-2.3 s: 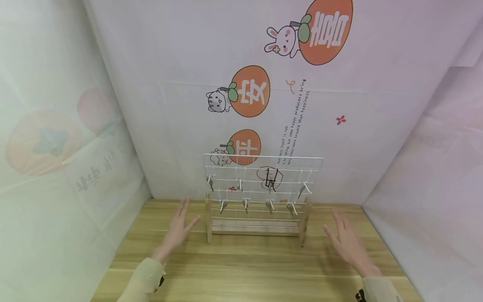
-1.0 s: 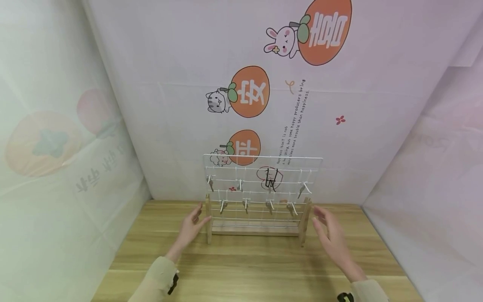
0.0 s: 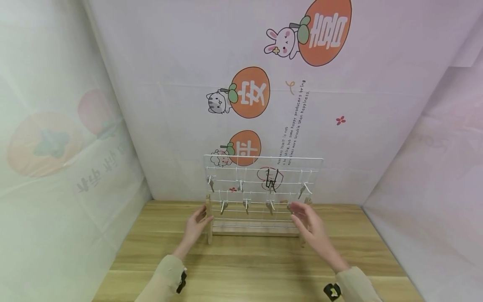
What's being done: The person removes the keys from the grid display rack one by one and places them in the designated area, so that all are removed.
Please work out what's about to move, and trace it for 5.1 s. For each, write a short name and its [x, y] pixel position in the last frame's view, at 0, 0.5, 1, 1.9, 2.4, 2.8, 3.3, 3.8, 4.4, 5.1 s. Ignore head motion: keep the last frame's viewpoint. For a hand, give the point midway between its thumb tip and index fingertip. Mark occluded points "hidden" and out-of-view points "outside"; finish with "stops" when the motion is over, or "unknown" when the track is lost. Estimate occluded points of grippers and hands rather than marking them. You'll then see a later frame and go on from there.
right hand: [296, 210] [281, 207] [267, 205] [246, 202] [237, 201] [230, 200] [224, 196] [221, 189] [218, 183] [216, 182]

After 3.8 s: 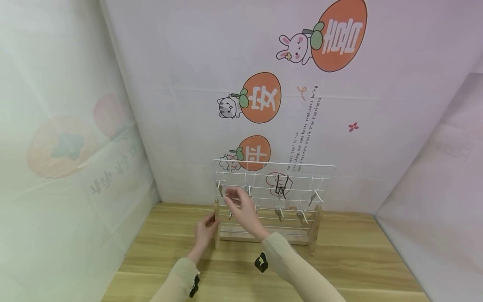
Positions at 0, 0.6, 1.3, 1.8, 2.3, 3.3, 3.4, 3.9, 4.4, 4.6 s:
silver key on ring: [220, 190] [220, 190] [219, 191] [218, 193] [216, 195] [217, 200] [217, 203] [219, 213] [226, 222] [229, 226]
right hand: [230, 194] [228, 188] [225, 186] [223, 187] [222, 189] [222, 193] [222, 196] [227, 206] [234, 217] [236, 221]

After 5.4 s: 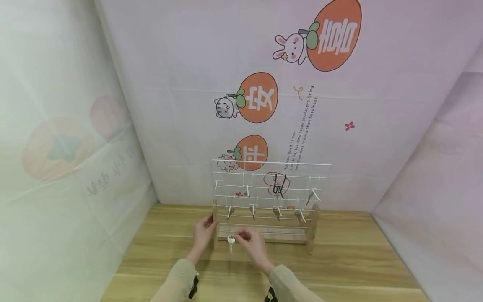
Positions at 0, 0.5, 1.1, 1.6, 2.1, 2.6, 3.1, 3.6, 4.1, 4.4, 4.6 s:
silver key on ring: [231, 242] [233, 251] [232, 259] [231, 259] [231, 260] [231, 261] [232, 263] stops
right hand: [238, 236] [240, 245] [239, 253] [239, 253] [238, 255] [239, 257] stops

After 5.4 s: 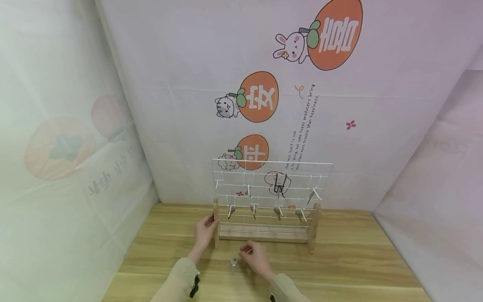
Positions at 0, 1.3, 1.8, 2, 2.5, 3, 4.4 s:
right hand: [244, 253] [251, 230] [256, 212] [256, 207] [255, 199] [255, 193] [253, 192]

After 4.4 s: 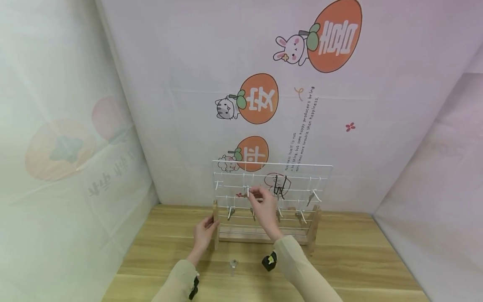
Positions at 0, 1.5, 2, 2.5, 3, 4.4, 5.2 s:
silver key on ring: [246, 198] [245, 204] [246, 206] [247, 207] [247, 209] [247, 245] [246, 260]
right hand: [253, 193] [254, 198] [255, 200] [257, 202] [256, 205] [255, 241] [255, 255]

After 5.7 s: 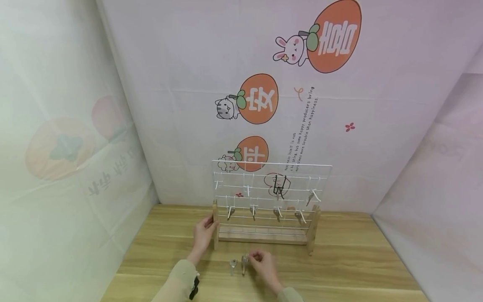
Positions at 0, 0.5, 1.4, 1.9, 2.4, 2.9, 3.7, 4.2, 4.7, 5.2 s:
right hand: [253, 258] [253, 260] [251, 260] [251, 260] [251, 260] [251, 260] [252, 262] [258, 258] [266, 245] [274, 226]

